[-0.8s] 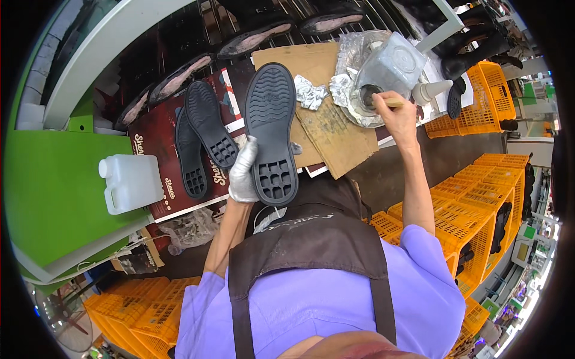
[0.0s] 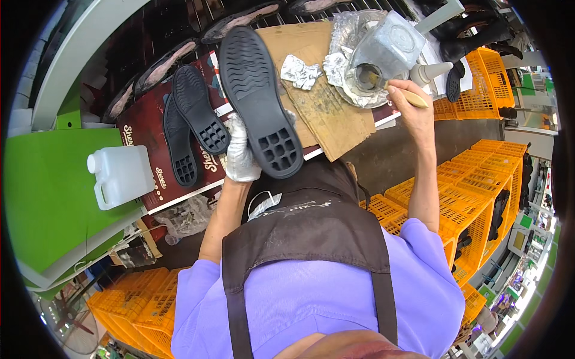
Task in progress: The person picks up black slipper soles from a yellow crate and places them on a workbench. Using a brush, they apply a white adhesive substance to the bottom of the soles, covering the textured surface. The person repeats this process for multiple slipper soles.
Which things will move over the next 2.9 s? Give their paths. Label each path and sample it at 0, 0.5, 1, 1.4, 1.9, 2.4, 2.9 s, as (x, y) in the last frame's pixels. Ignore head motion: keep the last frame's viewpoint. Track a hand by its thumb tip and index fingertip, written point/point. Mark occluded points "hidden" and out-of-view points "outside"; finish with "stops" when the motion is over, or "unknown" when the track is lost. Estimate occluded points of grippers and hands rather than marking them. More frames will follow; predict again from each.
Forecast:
black slipper sole: (259, 101) (236, 108) (228, 106) (215, 105) (233, 107) (245, 116) (241, 118)
wooden-handled glue brush: (398, 91) (400, 94) (398, 88) (415, 97) (372, 95) (285, 116) (319, 80)
left hand: (228, 116)/(274, 104) (269, 119)/(247, 89) (265, 124)/(249, 92) (261, 105)/(219, 73) (280, 107)/(248, 75) (248, 111)/(250, 77) (285, 115)/(253, 78)
right hand: (391, 88)/(389, 87) (392, 101)/(387, 92) (392, 93)/(388, 88) (408, 84)/(405, 91) (391, 97)/(378, 89) (289, 118)/(281, 112) (325, 76)/(316, 72)

